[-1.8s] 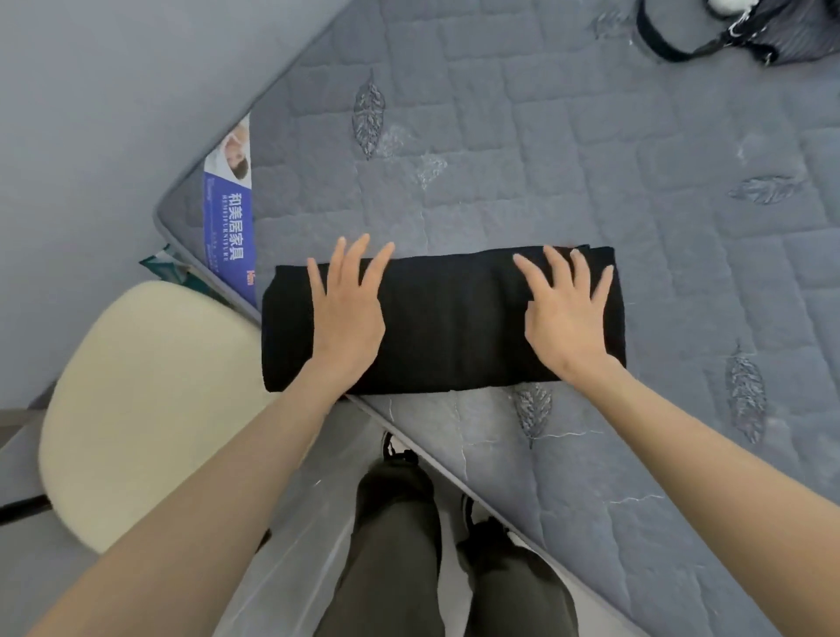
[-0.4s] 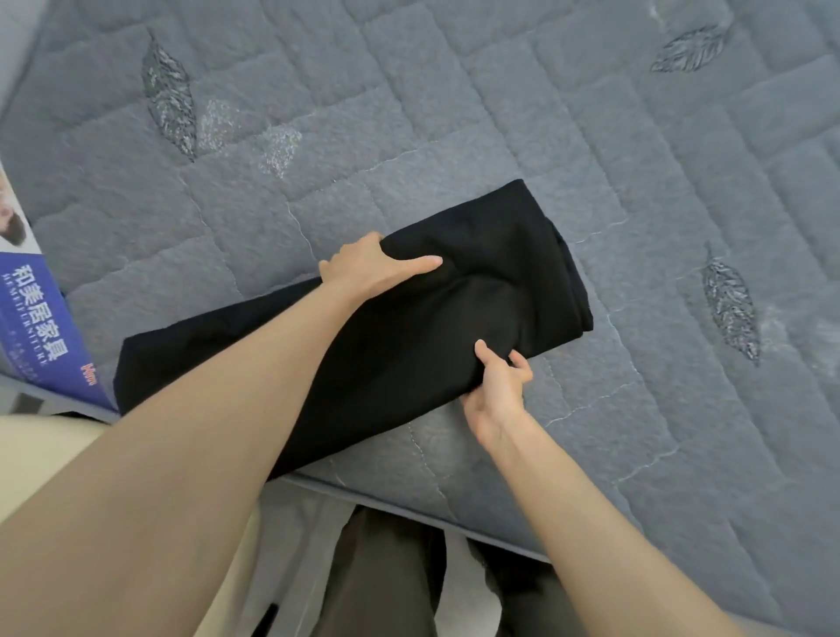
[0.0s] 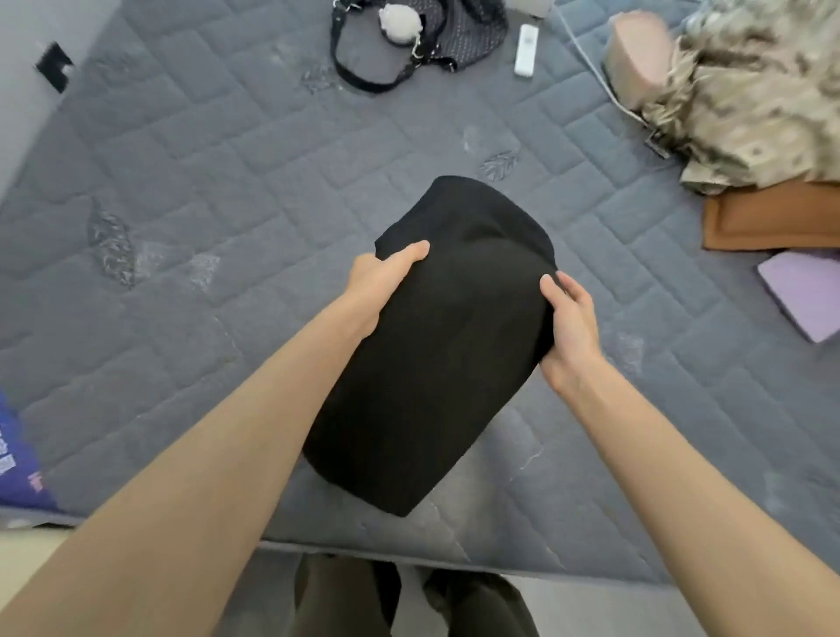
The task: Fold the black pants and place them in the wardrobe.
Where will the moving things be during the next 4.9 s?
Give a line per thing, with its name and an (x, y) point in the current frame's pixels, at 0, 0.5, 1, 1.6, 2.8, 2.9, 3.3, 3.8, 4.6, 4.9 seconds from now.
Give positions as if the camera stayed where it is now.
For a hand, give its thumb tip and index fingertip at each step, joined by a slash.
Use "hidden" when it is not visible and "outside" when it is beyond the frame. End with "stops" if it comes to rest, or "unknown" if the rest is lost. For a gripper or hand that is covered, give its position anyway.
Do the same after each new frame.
black pants: (440, 335) (775, 309) (632, 461) (590, 442) (577, 482) (560, 510) outside outside hidden hidden
left hand: (430, 243)/(403, 264) (693, 305)/(656, 316) (576, 463)/(556, 469) (573, 403)/(575, 369) (538, 462)/(498, 418) (517, 496)/(472, 451) outside unknown
right hand: (538, 278)/(549, 274) (821, 337)/(787, 339) (658, 480)/(661, 458) (602, 430)/(617, 398) (591, 463)/(627, 422) (578, 486)/(610, 437) outside/(453, 625) unknown

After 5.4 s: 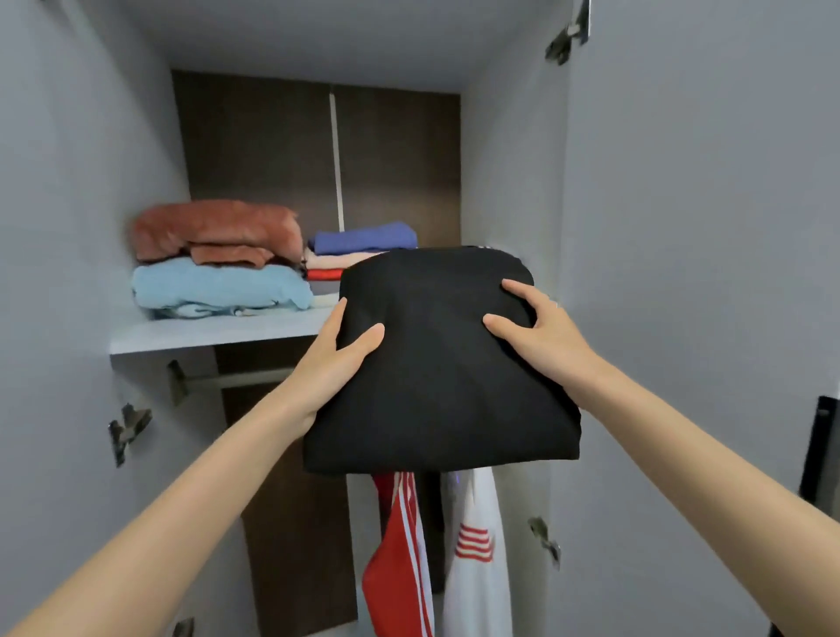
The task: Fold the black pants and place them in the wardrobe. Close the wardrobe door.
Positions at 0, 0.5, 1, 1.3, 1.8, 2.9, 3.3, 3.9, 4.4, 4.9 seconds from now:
black pants: (441, 361) (471, 213) (469, 256) (467, 267) (465, 254) (457, 241) stops
plain white wardrobe door: (52, 341) (52, 341) (52, 341) (52, 341) (52, 341) (52, 341) (52, 341) outside (56, 344) (247, 323)
left hand: (382, 318)/(345, 292) (430, 188)/(404, 175) (447, 209)/(443, 196) (449, 225)/(445, 229) (449, 211)/(449, 202) (215, 309)/(210, 267) outside outside (11, 555)/outside (339, 424)/(307, 369)
right hand: (486, 312)/(501, 273) (497, 171)/(497, 149) (472, 211)/(471, 204) (464, 228)/(462, 228) (482, 206)/(474, 201) (325, 272)/(312, 255) (22, 324)/outside outside outside (338, 272)/(330, 233)

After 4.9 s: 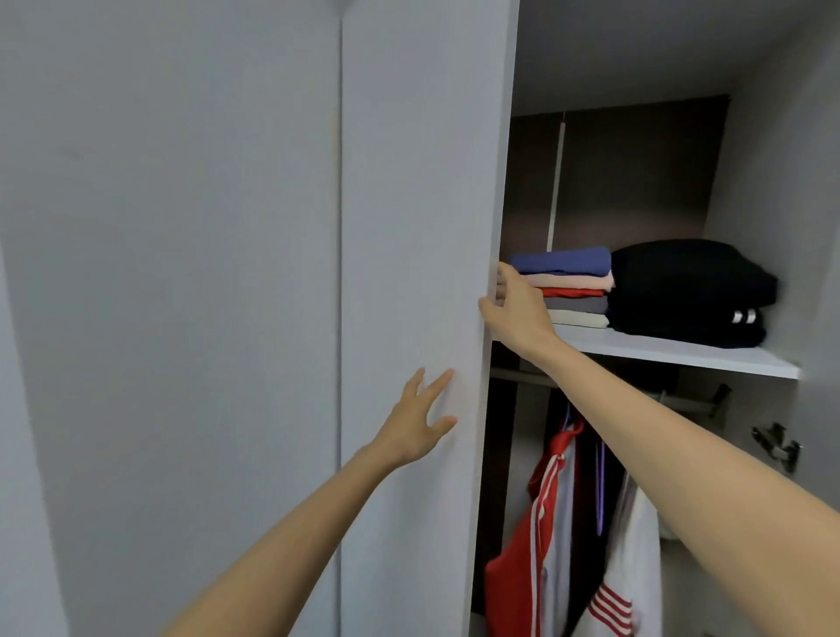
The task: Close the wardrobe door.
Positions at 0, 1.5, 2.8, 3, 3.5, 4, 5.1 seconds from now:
plain white wardrobe door: (420, 322) (421, 304) (476, 388) stops
white wardrobe door with black handle: outside outside outside outside (788, 441) (700, 389) (723, 370)
left hand: (456, 414)/(447, 365) (502, 353)/(487, 313) outside outside outside/(817, 598) (558, 479)/(519, 419) (535, 426)/(493, 364)
right hand: (475, 295)/(479, 263) (549, 310)/(549, 279) outside outside outside (555, 406)/(570, 431) (531, 368)/(538, 380)

